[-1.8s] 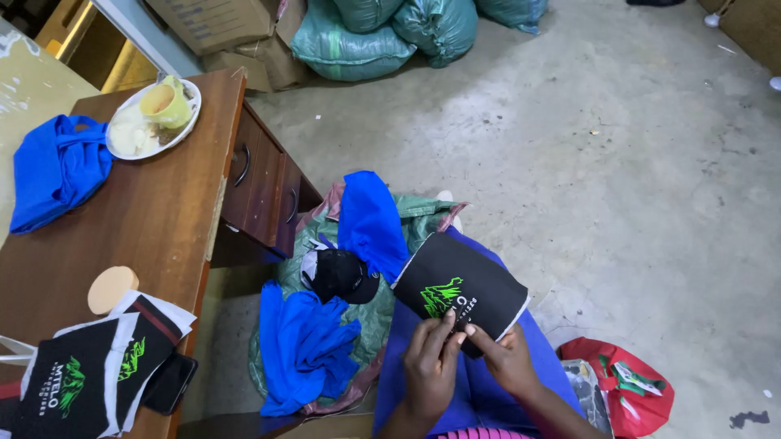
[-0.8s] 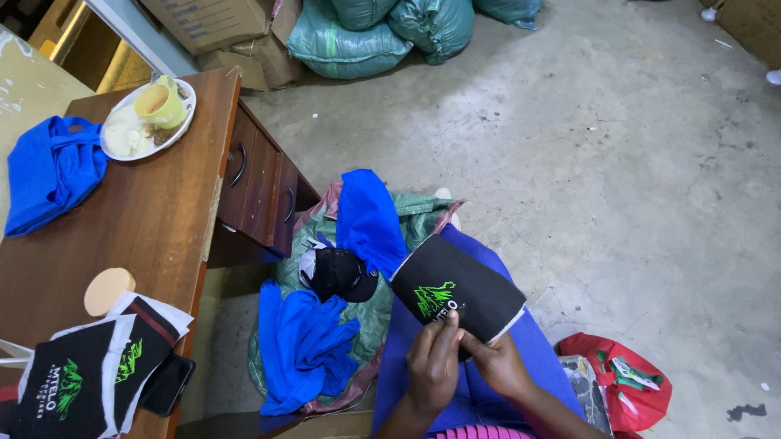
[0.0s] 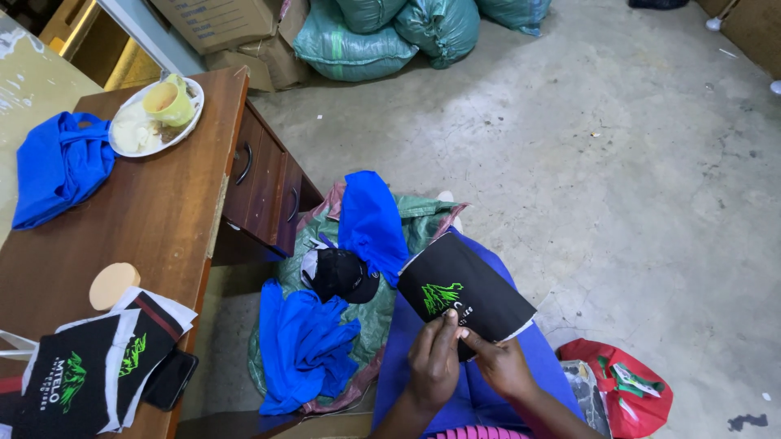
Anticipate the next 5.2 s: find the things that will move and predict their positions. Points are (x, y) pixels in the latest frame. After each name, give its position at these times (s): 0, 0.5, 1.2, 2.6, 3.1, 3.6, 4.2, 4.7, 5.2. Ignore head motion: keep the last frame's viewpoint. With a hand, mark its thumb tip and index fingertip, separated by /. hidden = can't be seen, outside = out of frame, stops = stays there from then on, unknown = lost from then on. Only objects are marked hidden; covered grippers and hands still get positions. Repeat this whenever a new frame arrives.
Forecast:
black fabric piece with green and white embroidered logo: (465, 291) (473, 307) (471, 318) (468, 328) (470, 327) (468, 326) (469, 306) stops
right hand: (460, 328)/(458, 303) (499, 304)/(487, 285) (494, 312)/(478, 295) (479, 318)/(467, 313) (483, 315)/(470, 310) (480, 316)/(467, 314) (479, 313)/(471, 303) stops

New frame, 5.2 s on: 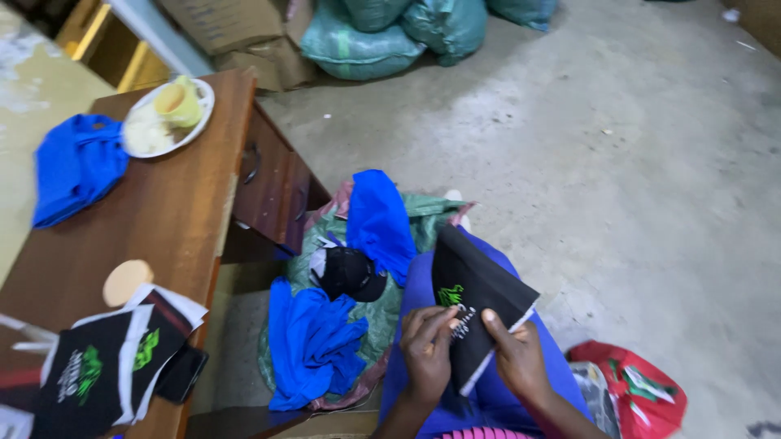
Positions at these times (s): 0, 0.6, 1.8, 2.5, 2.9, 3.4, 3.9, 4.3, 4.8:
black fabric piece with green and white embroidered logo: (476, 305) (480, 321) (481, 327) (478, 328) (482, 327) (469, 320) (474, 313) stops
left hand: (452, 318)/(457, 310) (472, 336)/(468, 317) (474, 335)/(468, 319) (472, 328)/(469, 320) (478, 329)/(472, 318) (464, 318)/(459, 307) (471, 327)/(464, 313) stops
right hand: (485, 312)/(474, 300) (491, 310)/(482, 300) (487, 313)/(479, 310) (484, 314)/(478, 313) (487, 316)/(477, 313) (480, 322)/(463, 322) (493, 313)/(480, 309) stops

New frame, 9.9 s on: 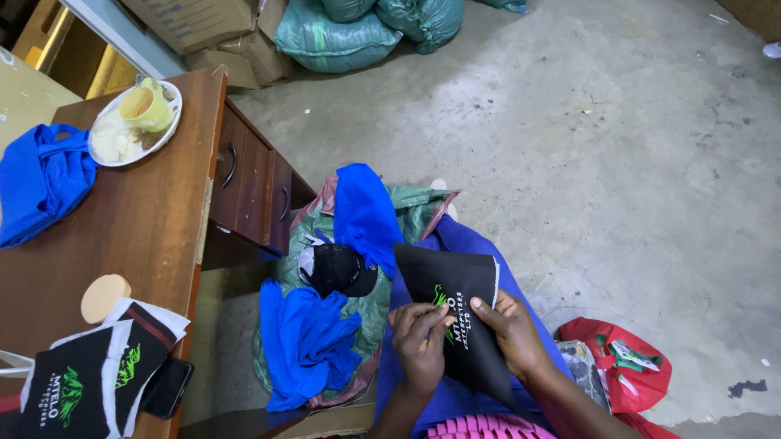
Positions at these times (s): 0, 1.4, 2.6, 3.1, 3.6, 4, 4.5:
black fabric piece with green and white embroidered logo: (458, 313) (463, 307) (465, 308) (467, 305) (466, 315) (468, 313) (472, 301)
left hand: (453, 314)/(448, 308) (450, 316)/(444, 301) (451, 318)/(446, 302) (451, 318)/(448, 303) (454, 316)/(448, 305) (456, 312)/(453, 306) (463, 328)/(459, 310)
right hand: (470, 302)/(462, 290) (483, 296)/(471, 277) (472, 306)/(467, 279) (471, 304)/(466, 279) (469, 310)/(464, 287) (471, 308)/(466, 284) (477, 301)/(472, 282)

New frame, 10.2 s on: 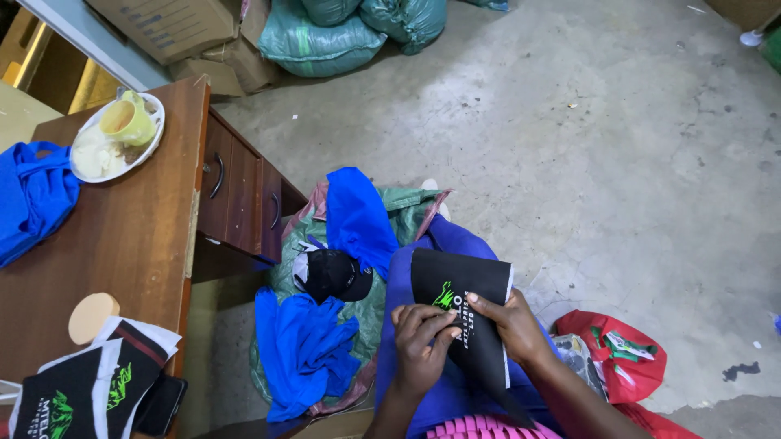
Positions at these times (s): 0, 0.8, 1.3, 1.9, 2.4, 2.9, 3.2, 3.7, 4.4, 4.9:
black fabric piece with green and white embroidered logo: (465, 313) (467, 310) (470, 309) (436, 272) (457, 300) stops
left hand: (460, 325)/(456, 317) (461, 324)/(456, 317) (465, 323)/(461, 314) (447, 313)/(439, 300) (452, 322)/(445, 307) (457, 325)/(452, 310) (457, 319)/(452, 315) (447, 316)/(442, 308) (444, 313)/(442, 310) (447, 320)/(440, 305)
right hand: (468, 297)/(462, 288) (468, 298)/(463, 295) (470, 299)/(463, 293) (466, 306)/(449, 297) (484, 280)/(465, 282) (468, 296)/(461, 292) (467, 298)/(462, 298) (463, 309)/(456, 310) (463, 310)/(452, 308) (469, 303)/(459, 294)

